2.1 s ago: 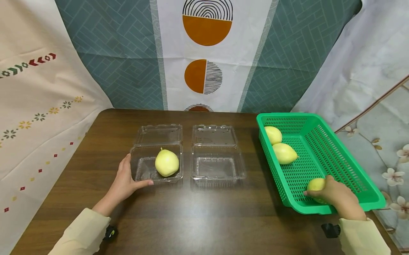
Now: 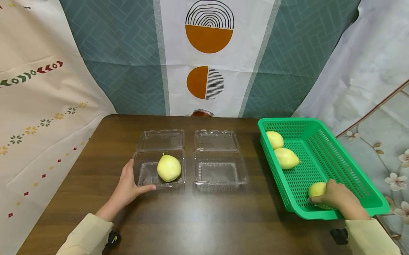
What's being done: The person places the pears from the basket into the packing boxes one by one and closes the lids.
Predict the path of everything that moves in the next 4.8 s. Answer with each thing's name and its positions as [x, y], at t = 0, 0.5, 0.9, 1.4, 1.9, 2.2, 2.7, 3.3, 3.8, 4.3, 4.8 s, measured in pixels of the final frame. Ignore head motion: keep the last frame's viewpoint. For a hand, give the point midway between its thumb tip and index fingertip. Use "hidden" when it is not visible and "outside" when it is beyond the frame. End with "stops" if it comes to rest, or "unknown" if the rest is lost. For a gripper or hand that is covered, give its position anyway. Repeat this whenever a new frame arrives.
yellow pear: [320, 194] [319, 190] [322, 186] [321, 181] [321, 176] [320, 174] [313, 173] [303, 169] [295, 165] [286, 165] [278, 164]
right hand: [317, 195] [319, 192] [322, 189] [321, 183] [320, 178] [319, 175] [312, 174] [301, 169] [293, 166] [284, 166] [276, 165]

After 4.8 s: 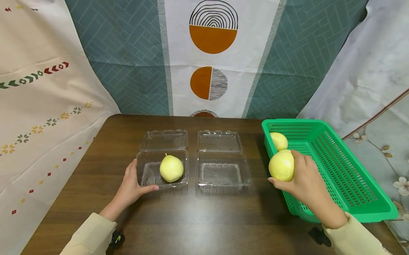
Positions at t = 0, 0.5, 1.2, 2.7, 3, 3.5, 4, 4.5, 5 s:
yellow pear: [282, 166] [272, 166] [260, 163] [234, 161] [231, 160] [230, 159] [222, 158] [211, 158] [201, 157]
right hand: [280, 167] [270, 166] [258, 164] [230, 161] [228, 160] [226, 159] [218, 158] [208, 158] [197, 157]

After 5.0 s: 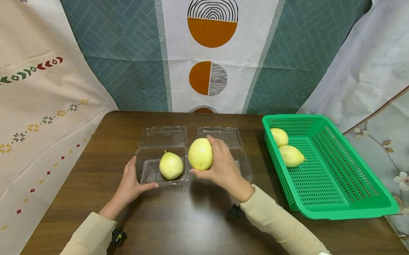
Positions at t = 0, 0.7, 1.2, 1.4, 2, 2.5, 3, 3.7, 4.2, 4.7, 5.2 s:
yellow pear: [201, 154] [187, 151] [179, 155] [174, 156] [166, 161] [159, 164] [154, 165] [149, 166] [147, 166] stops
right hand: [197, 154] [183, 151] [174, 154] [171, 157] [162, 161] [155, 165] [150, 165] [145, 168] [143, 167] stops

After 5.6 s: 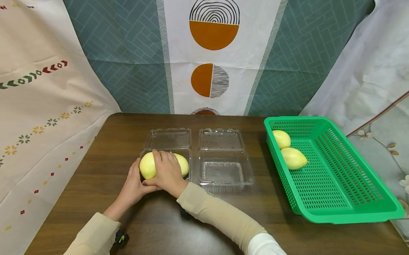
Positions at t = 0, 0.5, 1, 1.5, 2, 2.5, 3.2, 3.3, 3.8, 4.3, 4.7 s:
right hand: [146, 166] [147, 167] [149, 168] [149, 167] [152, 163] [162, 156] [169, 145] [170, 143] [180, 135] [184, 134] [185, 134]

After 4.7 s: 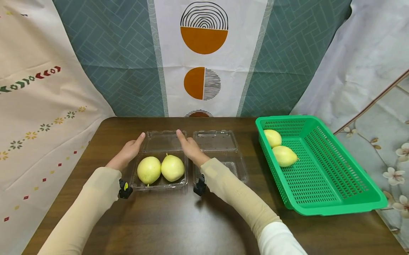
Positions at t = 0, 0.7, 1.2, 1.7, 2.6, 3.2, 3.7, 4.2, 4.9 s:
clear plastic clamshell box: [162, 161] [162, 158] [163, 153] [162, 150] [161, 150] [160, 152] [160, 155] [159, 158] [159, 161]
left hand: [138, 137] [140, 133] [139, 128] [136, 126] [132, 125] [130, 127] [130, 129] [129, 132] [124, 144]
right hand: [179, 135] [182, 134] [182, 129] [184, 126] [183, 126] [183, 128] [184, 132] [184, 135] [186, 139]

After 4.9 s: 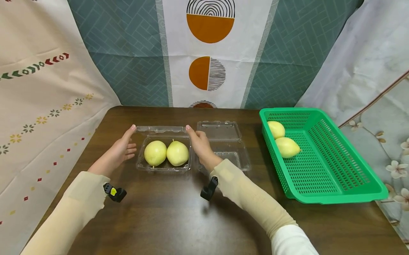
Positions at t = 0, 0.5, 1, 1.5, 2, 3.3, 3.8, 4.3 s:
left hand: [129, 132] [131, 139] [132, 150] [135, 153] [136, 155] [142, 166] stops
right hand: [190, 129] [188, 136] [188, 141] [189, 147] [186, 154] [184, 163] [184, 166] [184, 167]

